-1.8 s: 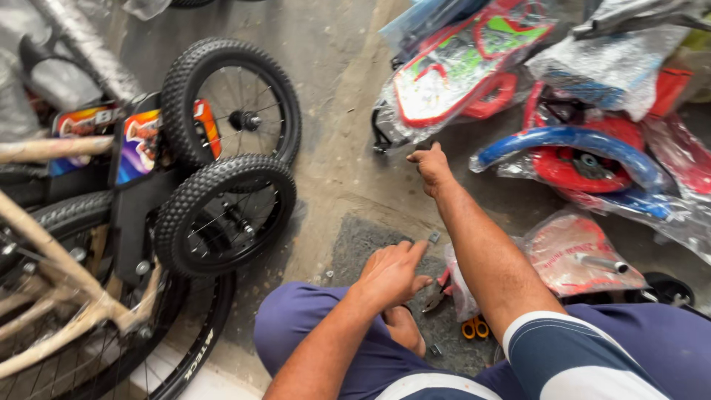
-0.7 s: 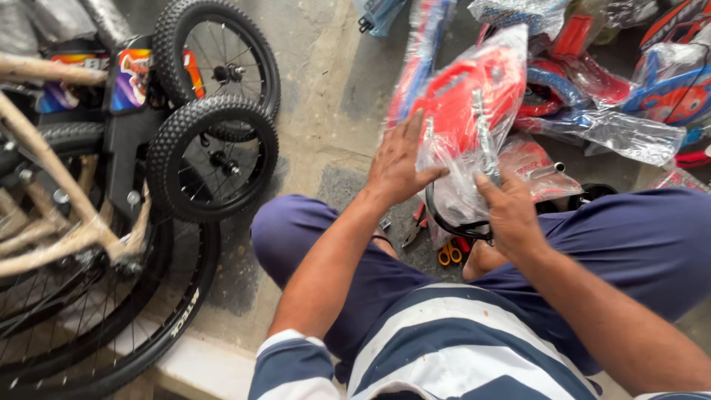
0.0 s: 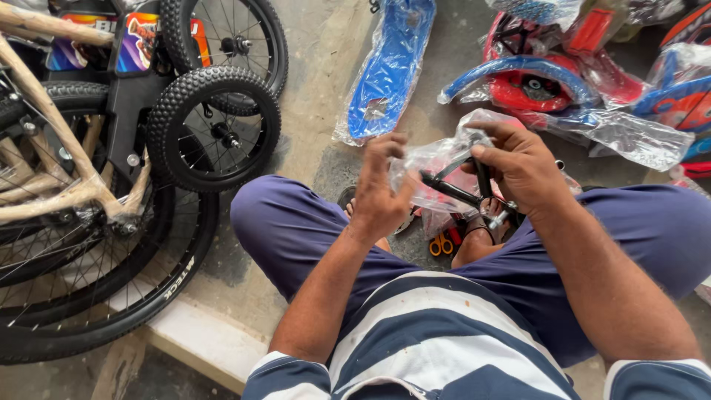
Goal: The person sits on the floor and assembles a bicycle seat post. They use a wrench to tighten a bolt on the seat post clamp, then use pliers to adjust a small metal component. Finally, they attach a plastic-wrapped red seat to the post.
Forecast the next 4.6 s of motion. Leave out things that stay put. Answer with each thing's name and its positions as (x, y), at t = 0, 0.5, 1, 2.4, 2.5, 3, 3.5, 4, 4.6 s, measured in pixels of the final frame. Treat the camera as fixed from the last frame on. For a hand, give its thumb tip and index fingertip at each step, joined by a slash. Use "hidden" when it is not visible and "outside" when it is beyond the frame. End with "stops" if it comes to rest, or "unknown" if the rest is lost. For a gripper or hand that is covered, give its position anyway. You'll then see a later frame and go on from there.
plastic-wrapped red backrest with black clamp bracket: (458, 178) (448, 177) (440, 179) (433, 179) (442, 177) (424, 198) (414, 201) (406, 199) (406, 202)
left hand: (412, 164)/(395, 146) (433, 179)/(416, 149) (417, 197)/(419, 172) (391, 201)/(391, 180) (393, 207)/(393, 197) (375, 193)/(382, 201) (409, 221)/(412, 221) (401, 199)/(393, 203) (396, 196)/(380, 191)
right hand: (476, 147)/(468, 127) (480, 130)/(467, 125) (448, 196)/(432, 141) (458, 169)/(454, 158) (477, 155)/(474, 151) (456, 189)/(462, 182) (415, 205)/(414, 206) (401, 229)/(408, 201) (414, 229)/(414, 224)

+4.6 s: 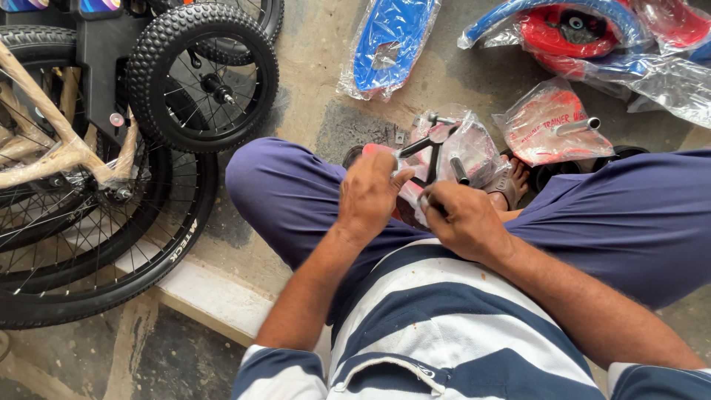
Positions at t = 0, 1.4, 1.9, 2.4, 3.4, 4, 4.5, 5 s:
plastic-wrapped red backrest with black clamp bracket: (417, 172) (388, 178) (387, 176) (393, 172) (397, 182) (397, 174) (413, 169) (408, 165)
left hand: (409, 171)/(391, 165) (416, 219)/(404, 222) (404, 214)/(396, 216) (398, 209)/(393, 206) (388, 187)/(378, 198) (402, 184)/(405, 195) (424, 207)/(416, 200) (420, 195)/(413, 196)
right hand: (426, 206)/(427, 200) (434, 220)/(406, 200) (392, 190)/(387, 183) (397, 190)/(386, 170) (430, 203)/(434, 197) (439, 198)/(438, 188) (414, 169)/(422, 166) (420, 196)/(411, 198)

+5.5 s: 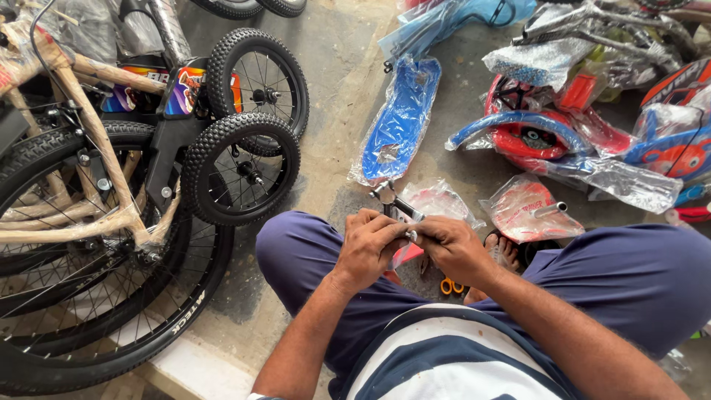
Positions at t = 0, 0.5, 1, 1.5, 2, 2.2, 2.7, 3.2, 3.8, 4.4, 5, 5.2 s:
plastic-wrapped red backrest with black clamp bracket: (400, 226) (397, 233) (398, 235) (397, 225) (400, 225) (402, 227) (391, 216) (405, 223) (427, 233) (440, 232) stops
left hand: (405, 243)/(409, 224) (407, 252)/(407, 240) (402, 245)/(403, 230) (400, 240)/(397, 238) (390, 231)/(388, 228) (401, 238)/(396, 237) (398, 241)/(400, 229) (409, 271)/(413, 269) (427, 269)/(426, 254) (440, 276)/(440, 264) (434, 276)/(434, 266) (428, 278)/(435, 266)
right hand: (413, 238)/(409, 231) (411, 242)/(408, 237) (417, 246)/(410, 247) (411, 244)/(410, 243) (418, 247)/(421, 245) (417, 243)/(415, 234) (407, 218)/(418, 215) (419, 246)/(414, 253) (433, 279)/(430, 270) (454, 273)/(447, 275) (440, 283)/(436, 271) (443, 284)/(438, 279)

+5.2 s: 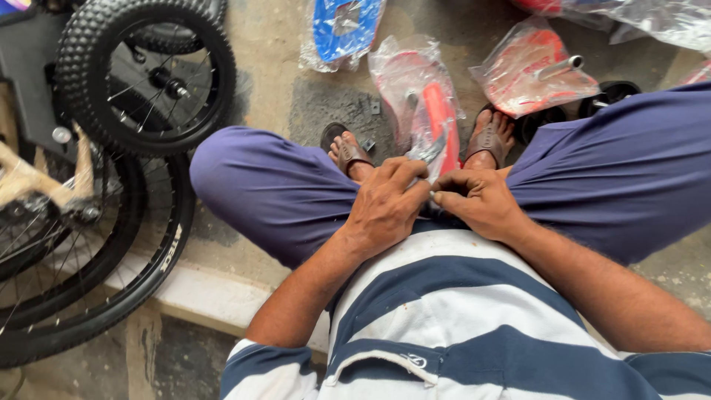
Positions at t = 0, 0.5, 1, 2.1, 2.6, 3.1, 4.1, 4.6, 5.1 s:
plastic-wrapped red backrest with black clamp bracket: (437, 136) (433, 142) (436, 138) (422, 155) (409, 184) (418, 176) stops
silver clamp bolt: hidden hidden hidden (363, 117) (398, 125) (418, 127) (427, 126) stops
left hand: (419, 199)/(427, 186) (427, 201)/(425, 191) (432, 199)/(427, 184) (389, 143)/(361, 107) (381, 128)/(399, 117) (403, 129)/(403, 134) (411, 129)/(411, 131) stops
right hand: (439, 196)/(433, 191) (439, 198)/(434, 198) (442, 192)/(436, 192) (445, 161)/(441, 139) (428, 153)/(423, 154) (434, 118)/(421, 128) (445, 120)/(436, 106) (445, 122)/(438, 102) (441, 120)/(432, 109)

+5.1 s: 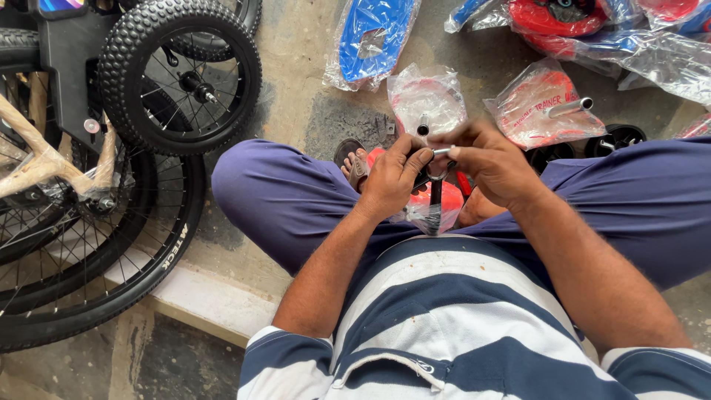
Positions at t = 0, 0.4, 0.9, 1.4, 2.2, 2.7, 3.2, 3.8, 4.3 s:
plastic-wrapped red backrest with black clamp bracket: (427, 196) (425, 196) (426, 195) (423, 193) (423, 199) (412, 193) (413, 197) stops
silver clamp bolt: (441, 152) (443, 148) (442, 149) (408, 143) (438, 138) (391, 152) (412, 165) stops
left hand: (429, 150)/(427, 153) (428, 150)/(428, 153) (426, 151)/(425, 153) (392, 139)/(397, 136) (425, 142)/(425, 124) (377, 145)/(380, 135) (399, 157)/(404, 150) (398, 163)/(405, 153) (396, 164)/(401, 157)
right hand: (456, 146)/(447, 135) (460, 132)/(445, 136) (460, 136)/(447, 138) (446, 162)/(439, 144) (457, 143)/(450, 140) (434, 164)/(425, 160) (433, 169)/(426, 162) stops

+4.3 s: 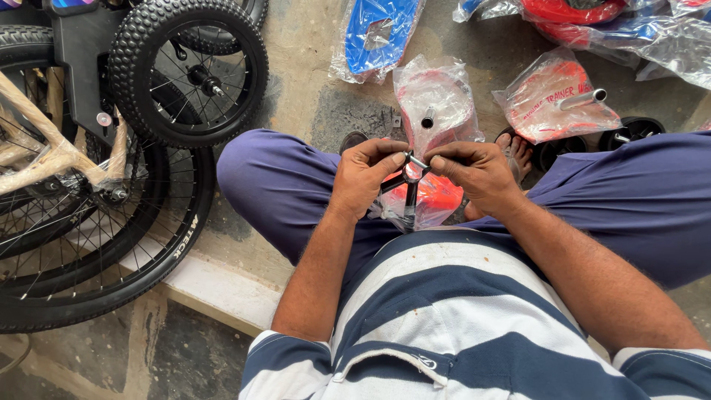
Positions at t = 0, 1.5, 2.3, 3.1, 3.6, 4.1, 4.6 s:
plastic-wrapped red backrest with black clamp bracket: (417, 193) (414, 184) (409, 193) (412, 189) (409, 183) (413, 183) (383, 117)
silver clamp bolt: (418, 162) (415, 158) (421, 154) (432, 153) hidden hidden hidden
left hand: (400, 157)/(405, 150) (423, 183)/(411, 140) (428, 174)/(413, 139) (443, 183)/(418, 116) (455, 189)/(435, 119) (455, 192)/(437, 121) (413, 142)/(412, 100)
right hand: (437, 166)/(430, 159) (424, 161)/(421, 162) (445, 141)/(438, 145) (441, 156)/(444, 139) (436, 148)/(441, 147) (437, 101)/(448, 115) (486, 100)/(498, 105)

